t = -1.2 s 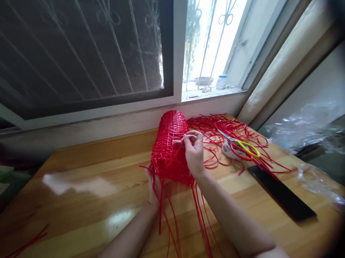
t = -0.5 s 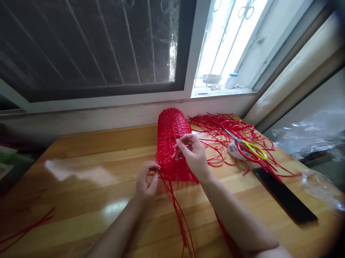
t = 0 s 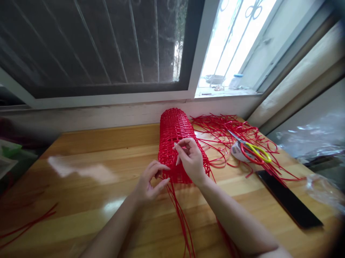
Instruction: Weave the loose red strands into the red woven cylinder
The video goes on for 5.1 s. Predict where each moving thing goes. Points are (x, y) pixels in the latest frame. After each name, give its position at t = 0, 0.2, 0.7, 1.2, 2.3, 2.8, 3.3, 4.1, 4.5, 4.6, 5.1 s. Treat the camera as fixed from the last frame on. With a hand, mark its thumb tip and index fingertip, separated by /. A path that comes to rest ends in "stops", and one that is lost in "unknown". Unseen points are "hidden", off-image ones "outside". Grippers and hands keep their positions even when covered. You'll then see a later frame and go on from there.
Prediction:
left hand: (167, 179)/(171, 172) (172, 175)/(173, 173) (168, 170)/(166, 174) (165, 184)/(161, 190) (167, 172)/(165, 174) (165, 175)/(164, 176) (163, 175)/(162, 175) (161, 175)/(162, 174) (165, 172)/(165, 170) stops
right hand: (177, 145)/(180, 147) (176, 146)/(178, 147) (169, 154)/(170, 152) (175, 149)/(174, 148) (178, 167)/(173, 169) (180, 165)/(174, 165) (176, 168)/(171, 166) (174, 165)/(172, 165) (177, 162)/(175, 165) stops

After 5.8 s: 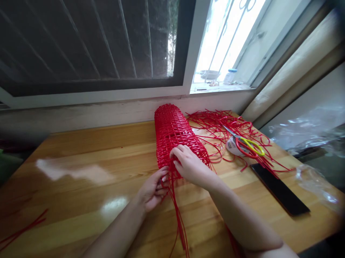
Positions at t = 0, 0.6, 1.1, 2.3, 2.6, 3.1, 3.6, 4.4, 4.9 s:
red woven cylinder: (175, 141) (175, 141) (175, 140) (175, 140) (176, 140) (176, 139) (176, 140) (174, 140) (181, 137)
left hand: (169, 171)/(166, 172) (171, 172)/(169, 169) (160, 172)/(159, 170) (162, 163)/(163, 166) (164, 160)/(163, 164) (166, 161)/(163, 167) (162, 159)/(155, 160) (159, 152)/(156, 155) (173, 131)/(169, 136)
right hand: (178, 160)/(172, 161) (176, 162)/(175, 165) (179, 143)/(180, 145) (183, 139)/(182, 139) (185, 137)/(185, 138) (185, 137)/(184, 138) (184, 138)/(183, 138) (185, 140)/(189, 132) (200, 145)/(189, 146)

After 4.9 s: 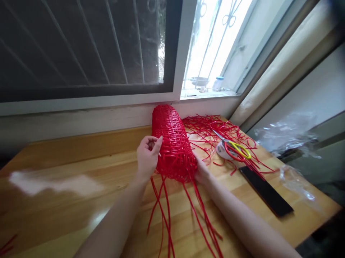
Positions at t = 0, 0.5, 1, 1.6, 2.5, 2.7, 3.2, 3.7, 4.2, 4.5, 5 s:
red woven cylinder: (172, 143) (177, 144) (180, 142) stops
left hand: (162, 139)/(159, 144) (185, 136)/(180, 141) (178, 152)/(183, 141) (178, 157)/(180, 156) (179, 159)/(183, 155) (177, 161)/(183, 156) (179, 159)/(185, 155) (181, 163)/(189, 159) (179, 161)/(187, 158) stops
right hand: (191, 151)/(181, 152) (196, 160)/(188, 160) (195, 166)/(185, 163) (197, 164)/(190, 158) (190, 158)/(190, 160) (191, 158)/(189, 158) (190, 156)/(188, 159) (192, 169)/(183, 171) (198, 170)/(188, 165) (196, 164)/(187, 156) (190, 162)/(190, 152)

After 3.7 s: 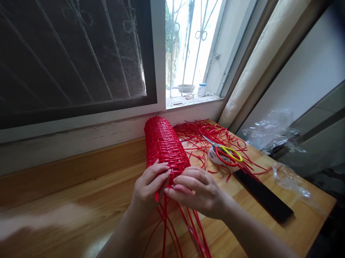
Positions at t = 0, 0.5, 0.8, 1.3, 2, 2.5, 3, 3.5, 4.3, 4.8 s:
left hand: (169, 182)/(176, 176) (167, 179)/(174, 175) (167, 178)/(173, 175) (167, 180)/(174, 174) (157, 166)/(156, 173) (158, 171)/(159, 180) (159, 173)/(153, 149) (171, 177)/(165, 153) (172, 175)/(166, 154) (157, 163)/(154, 150)
right hand: (180, 188)/(169, 193) (187, 187)/(176, 183) (185, 179)/(174, 173) (179, 178)/(176, 168) (185, 168)/(181, 160) (166, 187)/(156, 188) (175, 182)/(162, 180) (183, 174)/(173, 175) (177, 170)/(172, 169) (206, 152)/(202, 149)

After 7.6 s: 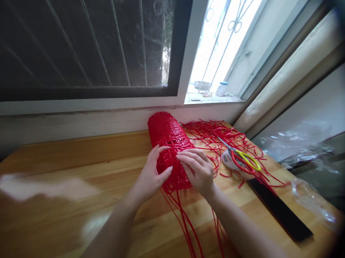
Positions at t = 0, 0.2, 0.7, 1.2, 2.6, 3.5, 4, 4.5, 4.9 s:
left hand: (171, 167)/(169, 150) (166, 167)/(165, 163) (168, 203)/(167, 191) (175, 190)/(174, 195) (169, 186)/(171, 188) (172, 186)/(172, 196) (175, 188)/(174, 199) (165, 190)/(167, 179) (164, 185)/(164, 177)
right hand: (184, 163)/(175, 157) (182, 161)/(174, 156) (182, 158)/(176, 155) (183, 158)/(175, 155) (181, 168)/(171, 169) (174, 168)/(175, 169) (175, 162)/(175, 163) (173, 168)/(171, 167) (172, 169)/(168, 169)

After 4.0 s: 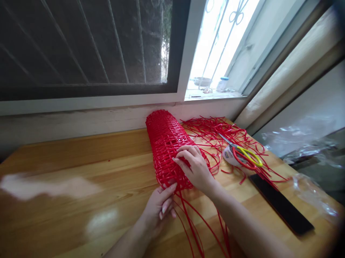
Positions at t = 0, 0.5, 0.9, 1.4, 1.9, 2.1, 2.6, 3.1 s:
left hand: (177, 185)/(176, 196) (166, 188)/(168, 177) (166, 183)/(165, 175) (169, 172)/(169, 165) (169, 166)/(166, 160) (169, 166)/(168, 161) (170, 167)/(170, 163) (169, 168)/(170, 165)
right hand: (176, 159)/(176, 161) (174, 165)/(172, 165) (174, 167)/(169, 166) (171, 165)/(171, 160) (174, 165)/(167, 161) (174, 164)/(168, 160) (175, 162)/(168, 157) (173, 164)/(167, 156)

